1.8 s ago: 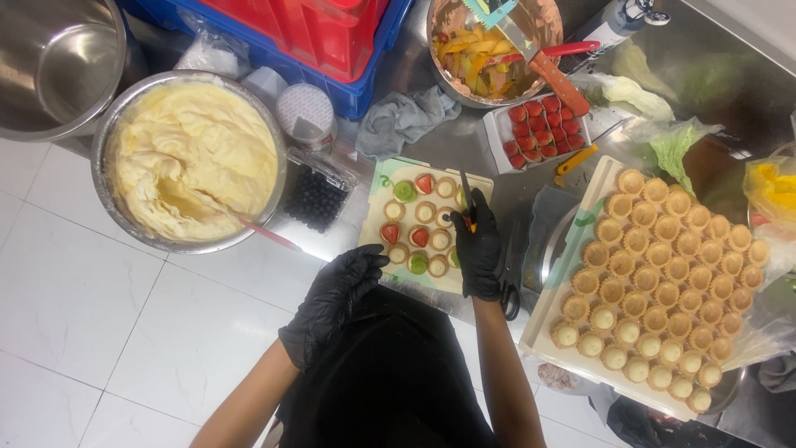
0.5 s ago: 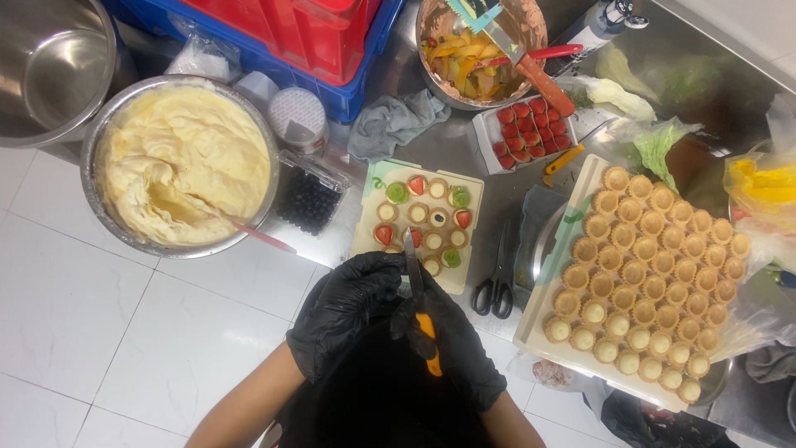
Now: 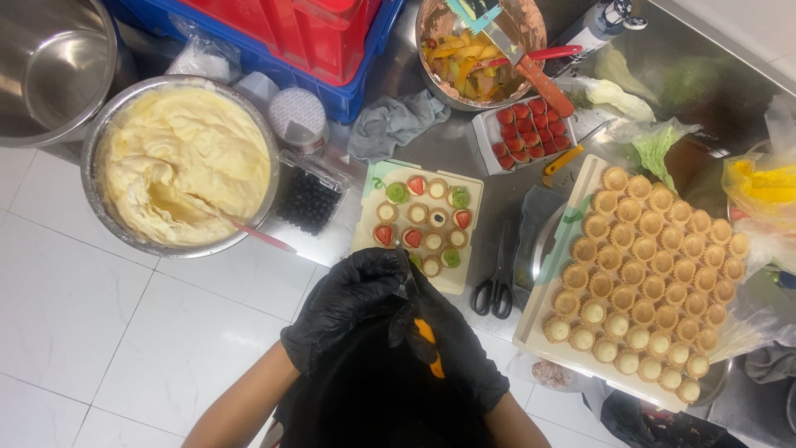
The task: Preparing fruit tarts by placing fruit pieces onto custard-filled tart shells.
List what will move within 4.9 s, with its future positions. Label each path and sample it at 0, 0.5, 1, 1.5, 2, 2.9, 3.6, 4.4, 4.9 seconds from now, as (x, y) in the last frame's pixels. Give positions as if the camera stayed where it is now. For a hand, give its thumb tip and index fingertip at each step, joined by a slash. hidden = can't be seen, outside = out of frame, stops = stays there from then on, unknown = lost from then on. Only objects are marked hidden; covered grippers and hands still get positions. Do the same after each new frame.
small knife with orange handle: (417, 311) (402, 320) (412, 312) (384, 316) (402, 201) (460, 229) (453, 265) (451, 267) (447, 267)
left hand: (392, 284)/(402, 260) (383, 305)/(393, 273) (360, 280)/(362, 246) (375, 311)/(383, 284) (342, 274)/(354, 249) (344, 264)/(349, 240) (357, 275)/(358, 248) (364, 282)/(366, 255) (365, 284)/(366, 257)
right hand: (417, 295)/(403, 259) (403, 309)/(386, 279) (394, 334)/(400, 300) (391, 319)/(380, 286) (397, 218)/(407, 191) (441, 247)/(459, 219) (438, 275)/(455, 250) stops

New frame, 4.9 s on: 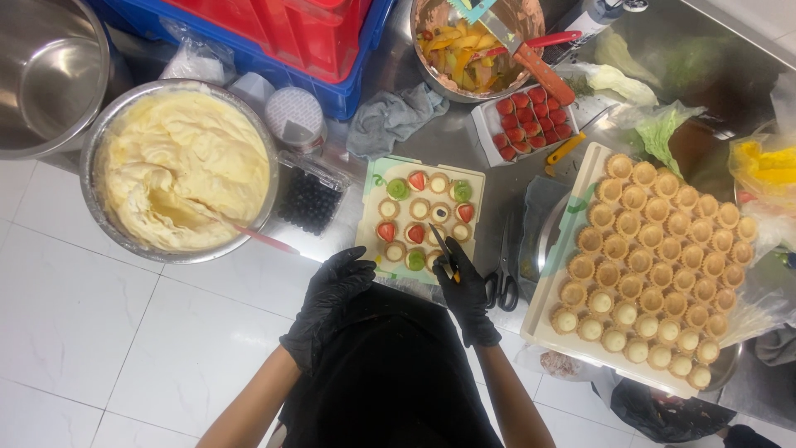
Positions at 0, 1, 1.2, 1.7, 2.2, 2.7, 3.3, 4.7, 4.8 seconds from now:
small knife with orange handle: (448, 258) (457, 175) (454, 172) (491, 209) (480, 235) (431, 202) (454, 171) (421, 295) (420, 296)
left hand: (365, 278)/(365, 250) (357, 277)/(357, 249) (356, 275)/(355, 247) (358, 270)/(359, 242) (362, 269)/(361, 243) (357, 269)/(358, 244) (359, 273)/(359, 245) (393, 268)/(398, 229) (394, 269)/(398, 230)
right hand: (435, 268)/(450, 240) (443, 187)/(460, 158) (439, 185)/(456, 158) (467, 211)/(491, 189) (459, 235)/(478, 213) (418, 215)/(434, 188) (440, 182)/(457, 155) (424, 285)/(410, 256) (422, 287)/(409, 257)

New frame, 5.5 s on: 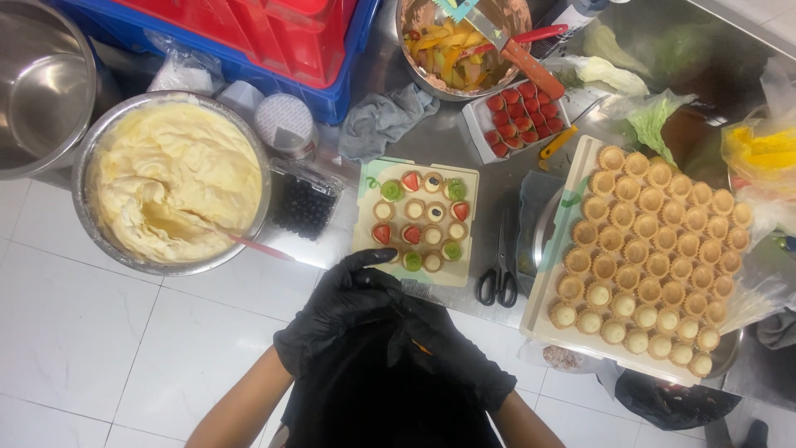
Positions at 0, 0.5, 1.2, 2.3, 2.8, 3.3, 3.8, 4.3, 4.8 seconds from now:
small knife with orange handle: (410, 333) (410, 323) (450, 265) (443, 270) (438, 290) (431, 317) (432, 325) (429, 337) (441, 313)
left hand: (388, 304)/(397, 258) (402, 311)/(409, 281) (396, 292)/(394, 260) (318, 222)/(315, 197) (325, 234)/(325, 211) (403, 292)/(413, 264) (411, 305)/(418, 290) (407, 312)/(412, 294) (393, 281)/(400, 255)
right hand: (413, 331)/(406, 298) (418, 324)/(408, 293) (438, 271)/(452, 244) (432, 279)/(446, 251) (426, 298)/(440, 266) (435, 303)/(418, 279) (432, 313)/(419, 284) (437, 327)/(411, 301) (436, 338)/(429, 309)

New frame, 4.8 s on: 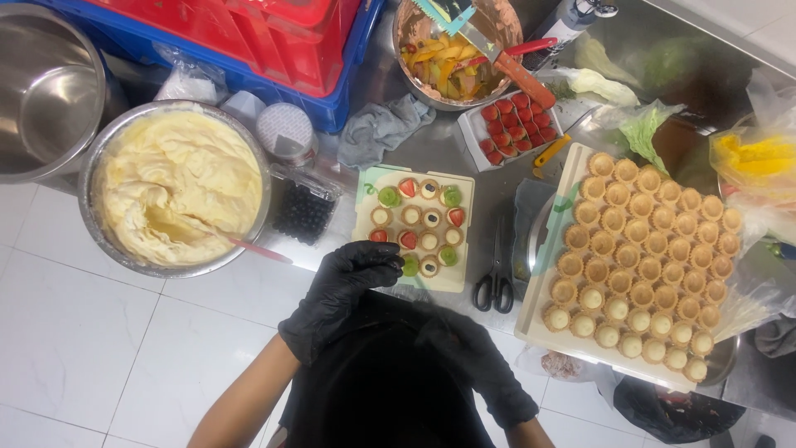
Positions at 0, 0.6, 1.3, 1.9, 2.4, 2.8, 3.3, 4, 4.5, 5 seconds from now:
small knife with orange handle: (435, 311) (442, 261) (440, 196) (416, 271) (468, 186) (447, 167) (439, 178) (444, 211) (417, 280) (426, 309)
left hand: (388, 278)/(395, 253) (406, 285)/(410, 266) (384, 282)/(388, 266) (392, 273)/(403, 266) (391, 260)/(404, 255) (339, 264)/(351, 258) (324, 251)/(331, 243) (309, 210)/(298, 187) (370, 265)/(369, 251) (403, 278)/(410, 255)
right hand: (430, 335)/(424, 308) (431, 261)/(433, 254) (438, 206)/(443, 190) (408, 284)/(405, 261) (443, 195)/(452, 176) (434, 183)/(443, 159) (432, 182)/(434, 159) (437, 220)/(445, 198) (413, 296)/(415, 261) (425, 299)/(409, 281)

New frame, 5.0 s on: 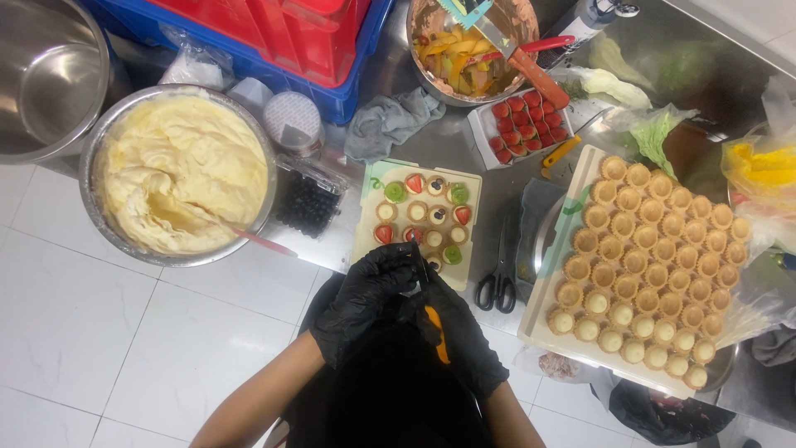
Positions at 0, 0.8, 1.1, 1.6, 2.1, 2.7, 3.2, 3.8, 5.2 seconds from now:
small knife with orange handle: (428, 305) (425, 307) (423, 319) (427, 314) (438, 295) (465, 268) (443, 250) (447, 269) (440, 279)
left hand: (407, 273)/(414, 250) (408, 291)/(416, 268) (395, 278)/(401, 252) (396, 272)/(401, 235) (413, 296)/(419, 274) (413, 287)/(416, 265) (361, 252)/(351, 228) (330, 203)/(330, 187) (332, 213)/(354, 191)
right hand: (428, 295)/(412, 277) (427, 299)/(415, 267) (421, 305)/(410, 269) (426, 326)/(415, 299) (424, 302)/(428, 290) (450, 260)/(461, 252) (441, 259)/(448, 248) (444, 273)/(451, 251) (436, 284)/(444, 263)

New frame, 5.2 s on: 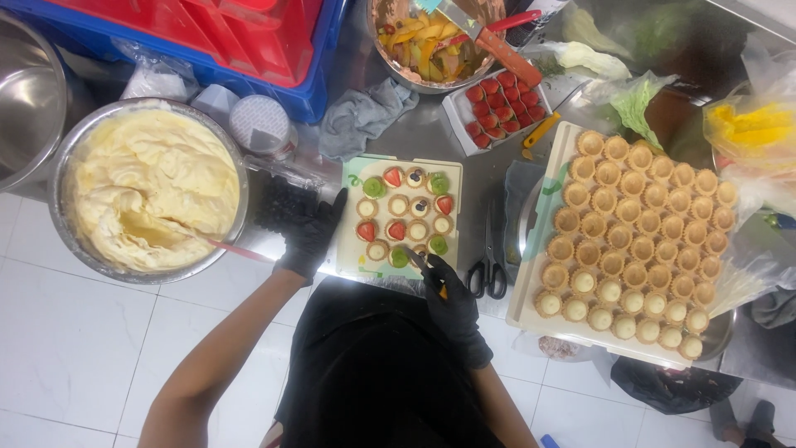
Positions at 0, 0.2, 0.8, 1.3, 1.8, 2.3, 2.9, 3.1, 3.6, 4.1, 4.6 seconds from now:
small knife with orange handle: (430, 275) (433, 275) (431, 302) (623, 430) (674, 304) (718, 284) (729, 298) (728, 307) (727, 331) (726, 361) (734, 301)
clear piping bag of cream: (745, 280) (745, 280) (745, 280) (745, 280) (740, 263) outside (792, 230) stops
long mango slice: hidden hidden hidden hidden (669, 289) (669, 289) (669, 289) (669, 289) (658, 283) (730, 365) (736, 402)
left hand: (319, 217)/(338, 193) (316, 211)/(335, 185) (323, 219)/(314, 194) (374, 272)/(399, 250) (648, 443)/(700, 437) (644, 403)/(677, 396) (649, 397)/(684, 388) (665, 403)/(701, 398) (661, 412)/(681, 402) (702, 354)/(694, 341) (703, 386)/(683, 380)
right hand: (427, 280)/(433, 258) (428, 282)/(435, 261) (428, 305)/(436, 283) (605, 408)/(616, 390) (654, 292)/(672, 284) (757, 258)/(751, 257) (715, 298)/(704, 287) (645, 294)/(646, 282) (635, 288)/(636, 279) (713, 371)/(699, 351) (732, 299)/(738, 293)

